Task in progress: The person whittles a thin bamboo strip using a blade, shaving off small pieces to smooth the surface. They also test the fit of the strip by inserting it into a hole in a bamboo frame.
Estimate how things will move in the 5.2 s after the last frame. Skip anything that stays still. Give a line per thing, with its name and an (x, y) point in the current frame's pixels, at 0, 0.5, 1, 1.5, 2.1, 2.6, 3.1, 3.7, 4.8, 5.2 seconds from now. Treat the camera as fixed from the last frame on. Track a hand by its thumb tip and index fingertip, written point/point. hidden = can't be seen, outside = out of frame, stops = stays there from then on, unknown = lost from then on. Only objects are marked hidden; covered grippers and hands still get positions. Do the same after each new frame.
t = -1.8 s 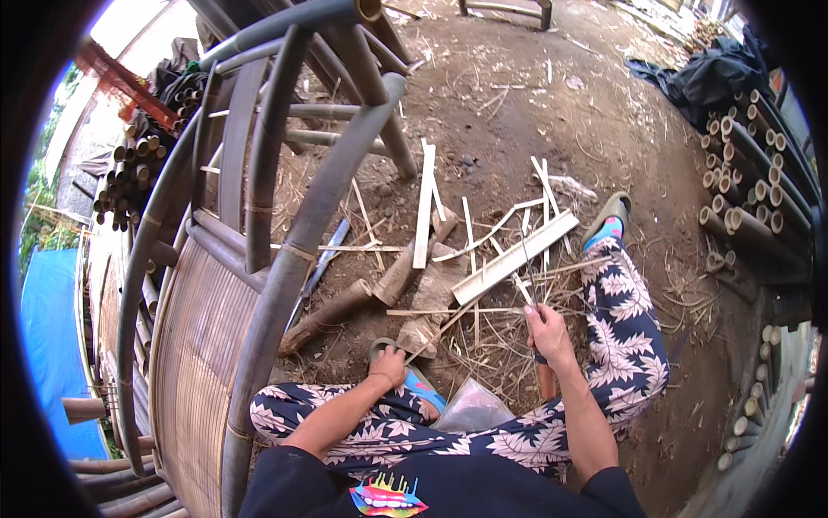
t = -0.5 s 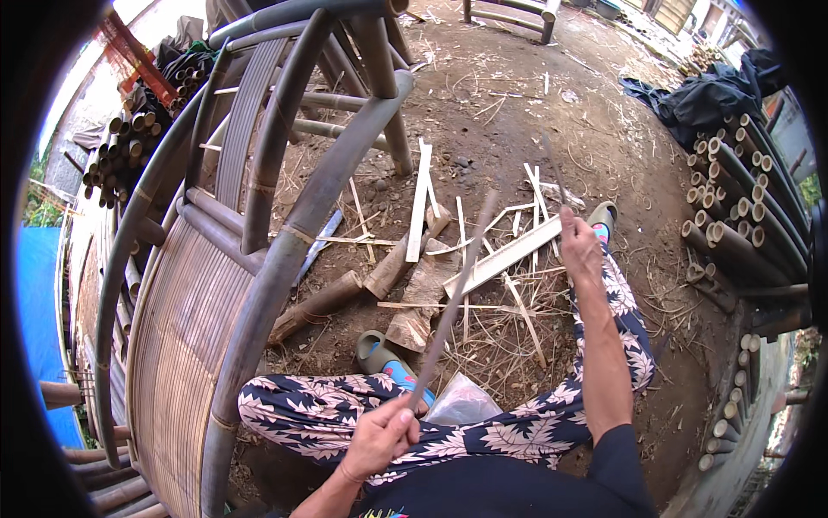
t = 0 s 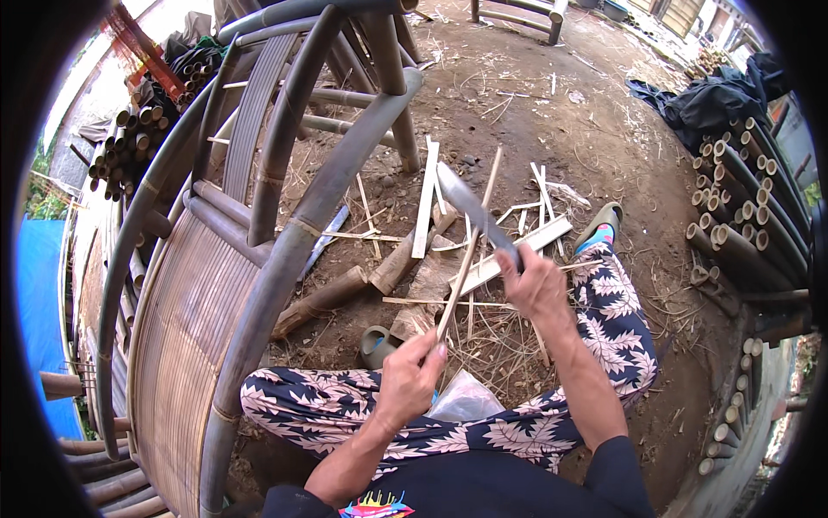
machete with wooden handle: (486, 224) (475, 265) (476, 221) (544, 177) (575, 188) (537, 292) (530, 309) (478, 332) (462, 282) (476, 262)
thin bamboo strip: (467, 256) (348, 343) (433, 284) (450, 298) (485, 300) (395, 276) (409, 273) (437, 290) (439, 259) (445, 249)
left hand: (439, 351)/(440, 334) (439, 295)/(431, 280) (421, 341)/(432, 328) (415, 381)/(423, 358) (441, 390)/(447, 361) (280, 266)/(283, 249) (430, 266)/(419, 252) (457, 314)/(450, 295) (444, 223)/(422, 272) (451, 206)/(438, 260)
right hand: (497, 254)/(517, 268) (464, 278)/(463, 299) (482, 260)/(501, 265) (535, 206)/(547, 227) (575, 194)/(549, 218) (535, 273)/(528, 285) (527, 338)/(516, 320) (491, 387)/(479, 374) (476, 317)/(482, 319) (491, 293)/(495, 301)

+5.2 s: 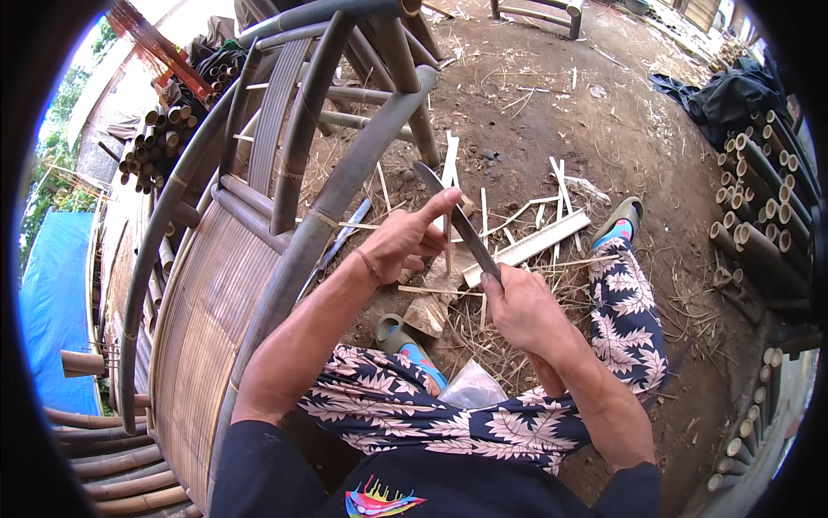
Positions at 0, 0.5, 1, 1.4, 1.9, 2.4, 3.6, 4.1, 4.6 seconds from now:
machete with wooden handle: (476, 249) (483, 234) (464, 276) (414, 285) (440, 294) (467, 299) (464, 282) (466, 289) (612, 204)
thin bamboo strip: (448, 236) (452, 230) (436, 240) (428, 262) (425, 259) (422, 258) (463, 257) (477, 231) (487, 323)
left hand: (450, 194)/(443, 247) (452, 186)/(454, 217) (421, 209)/(427, 247) (379, 265)/(400, 305) (359, 263)/(389, 310) (354, 259)/(384, 311) (435, 331)/(441, 327) (435, 324)/(447, 307) (409, 402)/(422, 389)
right hand: (489, 279)/(495, 288) (496, 258)/(505, 267) (479, 305)/(488, 313) (451, 323)/(460, 324) (455, 316)/(464, 322) (473, 308)/(478, 312) (473, 295)/(501, 295) (486, 297)/(512, 295) (593, 200)/(596, 219)

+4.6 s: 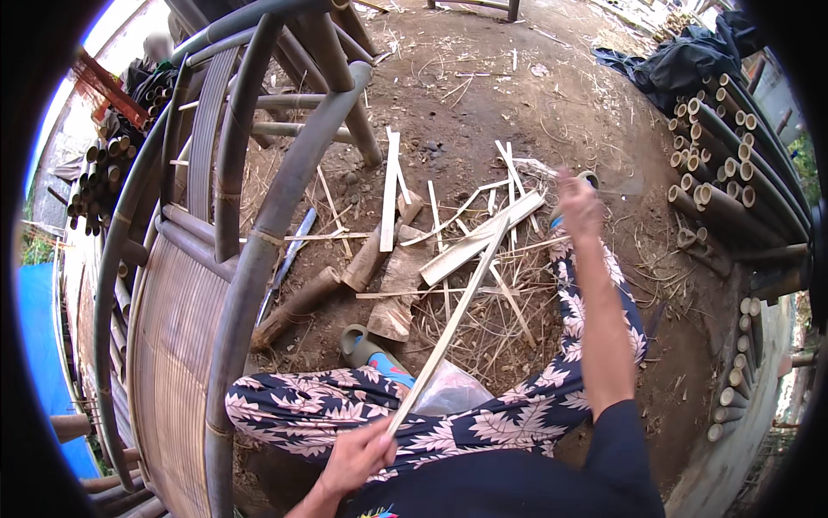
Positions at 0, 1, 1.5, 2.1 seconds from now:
machete with wooden handle: (567, 181) (431, 270) (419, 264) (539, 172)
thin bamboo strip: (450, 324) (410, 286) (406, 277) (354, 224)
left hand: (385, 420)/(395, 403) (403, 328)/(407, 314) (393, 319)/(405, 300) (323, 265)/(342, 269)
right hand: (547, 180)/(551, 198) (436, 291)/(468, 280) (430, 285)/(460, 275) (538, 165)/(526, 193)

